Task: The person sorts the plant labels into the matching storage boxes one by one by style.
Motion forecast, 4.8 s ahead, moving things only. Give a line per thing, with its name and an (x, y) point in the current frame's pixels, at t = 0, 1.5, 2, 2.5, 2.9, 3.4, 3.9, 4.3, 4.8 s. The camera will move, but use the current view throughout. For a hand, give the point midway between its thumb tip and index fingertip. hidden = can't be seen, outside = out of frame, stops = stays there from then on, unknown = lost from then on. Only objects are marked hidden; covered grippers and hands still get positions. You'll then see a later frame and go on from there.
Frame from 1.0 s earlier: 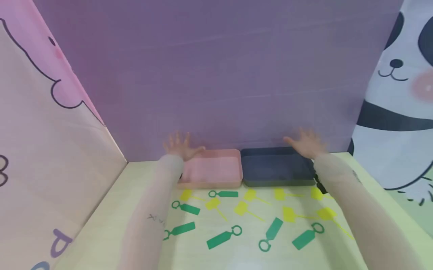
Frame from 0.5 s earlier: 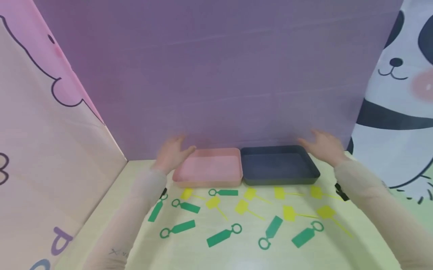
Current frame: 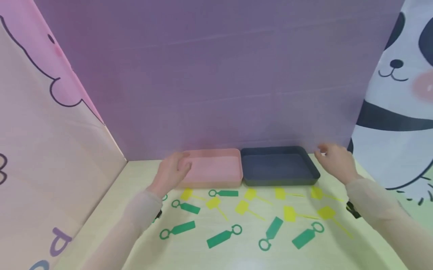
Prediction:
left hand: (192, 158) (198, 188) (196, 188) (190, 187) (174, 193) (159, 206) stops
right hand: (318, 150) (316, 168) stops

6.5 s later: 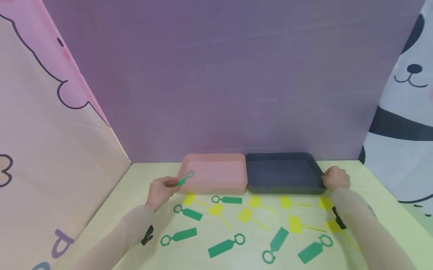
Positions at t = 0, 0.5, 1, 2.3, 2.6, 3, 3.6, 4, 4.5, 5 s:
green plant label with ring: (182, 181) (208, 177) (229, 176) (275, 177) (275, 181) (272, 184) (270, 184) stops
left hand: (180, 183) (207, 178) (227, 177) (273, 177) (274, 181) (271, 183) (268, 182) (269, 181) (270, 178) (260, 168)

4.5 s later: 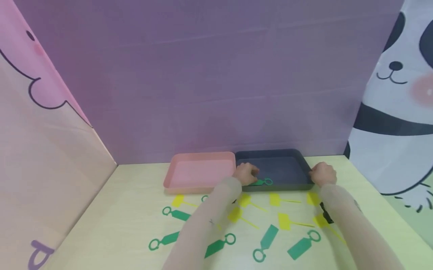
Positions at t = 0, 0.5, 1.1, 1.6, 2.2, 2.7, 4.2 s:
left hand: (259, 176) (250, 166) (224, 175) (201, 188) (190, 210) (187, 216) (187, 216)

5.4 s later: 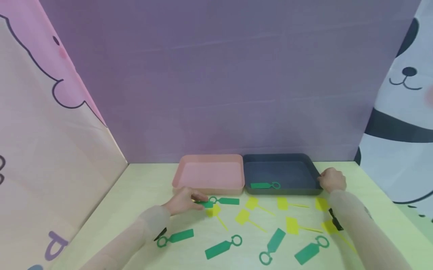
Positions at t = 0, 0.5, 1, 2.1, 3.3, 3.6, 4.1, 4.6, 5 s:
green plant label with ring: (201, 203) (210, 198) (223, 195) (258, 179) (265, 177) (265, 178) (264, 179) (265, 180) (262, 180)
left hand: (208, 203) (218, 200) (232, 195) (265, 178) (271, 176) (271, 177) (270, 179) (270, 177) (270, 173)

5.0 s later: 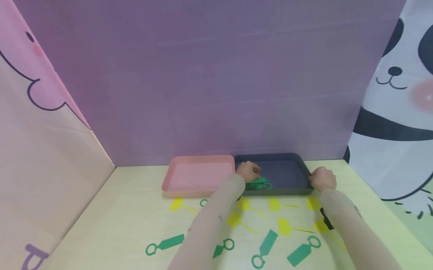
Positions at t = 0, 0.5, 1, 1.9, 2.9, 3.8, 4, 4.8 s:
left hand: (262, 173) (263, 174) (252, 178) (204, 206) (176, 241) (175, 239) (175, 239) (178, 233)

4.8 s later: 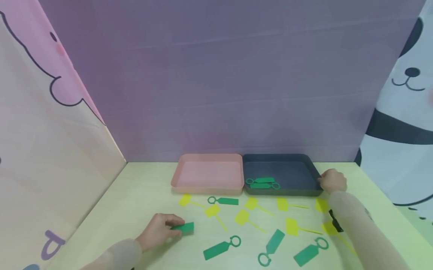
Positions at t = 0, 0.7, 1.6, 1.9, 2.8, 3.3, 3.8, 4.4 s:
green plant label with ring: (178, 228) (192, 217) (211, 199) (220, 192) (250, 177) (265, 175) stops
left hand: (185, 228) (198, 216) (217, 200) (226, 191) (252, 176) (268, 173) stops

